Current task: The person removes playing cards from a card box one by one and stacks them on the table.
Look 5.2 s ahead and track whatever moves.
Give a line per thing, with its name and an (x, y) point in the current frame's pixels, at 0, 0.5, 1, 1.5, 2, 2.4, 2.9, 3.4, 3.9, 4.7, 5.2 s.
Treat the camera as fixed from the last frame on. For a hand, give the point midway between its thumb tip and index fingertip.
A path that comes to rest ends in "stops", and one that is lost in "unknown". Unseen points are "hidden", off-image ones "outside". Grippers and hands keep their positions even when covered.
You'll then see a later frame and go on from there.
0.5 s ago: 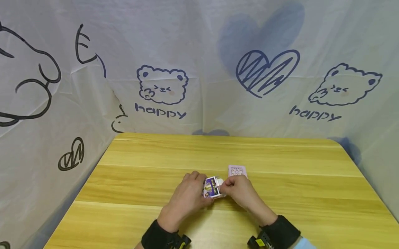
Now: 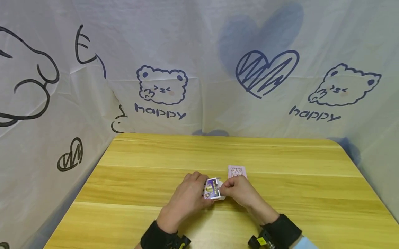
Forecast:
purple and white card box: (212, 189) (207, 185) (207, 183) (206, 183) (206, 182) (208, 182) (209, 183) (209, 184) (209, 183) (209, 184) (212, 186)
pink-backed playing card: hidden (216, 179) (215, 178) (215, 180) (219, 164) (241, 166) (240, 175) (239, 170) stops
left hand: (208, 188) (204, 184) (204, 182) (203, 182) (202, 181) (203, 182) (204, 183) stops
right hand: (218, 189) (223, 177) (222, 179) (223, 178) (235, 163) (244, 158) (239, 163) (239, 164) (239, 164) (240, 162) (226, 171)

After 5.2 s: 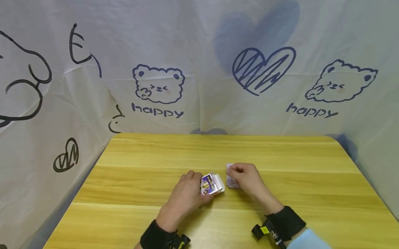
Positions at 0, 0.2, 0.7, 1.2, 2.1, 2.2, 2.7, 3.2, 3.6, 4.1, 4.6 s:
pink-backed playing card: hidden hidden hidden hidden (212, 177) (212, 176) (214, 173) (221, 167) (238, 168) (234, 173) (234, 172)
right hand: (224, 169) (218, 177) (217, 185) (218, 187) (220, 179) (221, 178) (222, 173) (234, 162) (243, 156) (236, 161) (236, 163)

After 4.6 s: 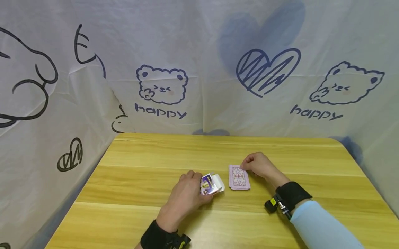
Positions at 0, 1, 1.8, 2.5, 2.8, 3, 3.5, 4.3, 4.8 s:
right hand: (239, 165) (239, 165) (239, 165) (232, 166) (219, 178) (219, 182) (220, 187) (222, 188) (223, 177)

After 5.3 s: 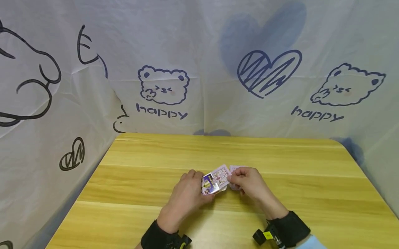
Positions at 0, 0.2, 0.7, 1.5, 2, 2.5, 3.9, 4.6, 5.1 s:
pink-backed playing card: (221, 176) (222, 175) (236, 169) (244, 177) (240, 173) stops
left hand: (206, 183) (206, 184) (206, 185) (208, 187) (208, 186) (208, 186) (208, 187) (211, 188) (212, 189)
right hand: (226, 176) (228, 171) (241, 159) (241, 162) (240, 166) (240, 166) (226, 176) (223, 189) (222, 191)

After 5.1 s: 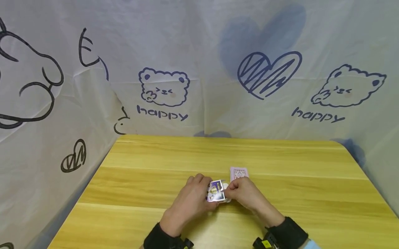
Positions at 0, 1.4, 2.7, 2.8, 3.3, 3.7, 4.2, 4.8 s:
pink-backed playing card: hidden (221, 184) (244, 179) (242, 180) (237, 177) stops
right hand: (223, 192) (227, 178) (244, 165) stops

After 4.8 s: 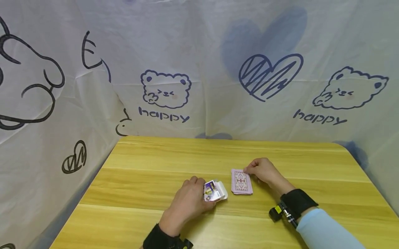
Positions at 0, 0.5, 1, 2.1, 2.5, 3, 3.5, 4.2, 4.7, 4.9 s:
pink-backed playing card: hidden hidden hidden hidden (224, 188) (222, 183) (227, 176) (244, 178) (241, 181) (241, 181)
right hand: (243, 167) (230, 177) (222, 190) (225, 195) (227, 186) (227, 184) (236, 169) (245, 165) (241, 168) (241, 168)

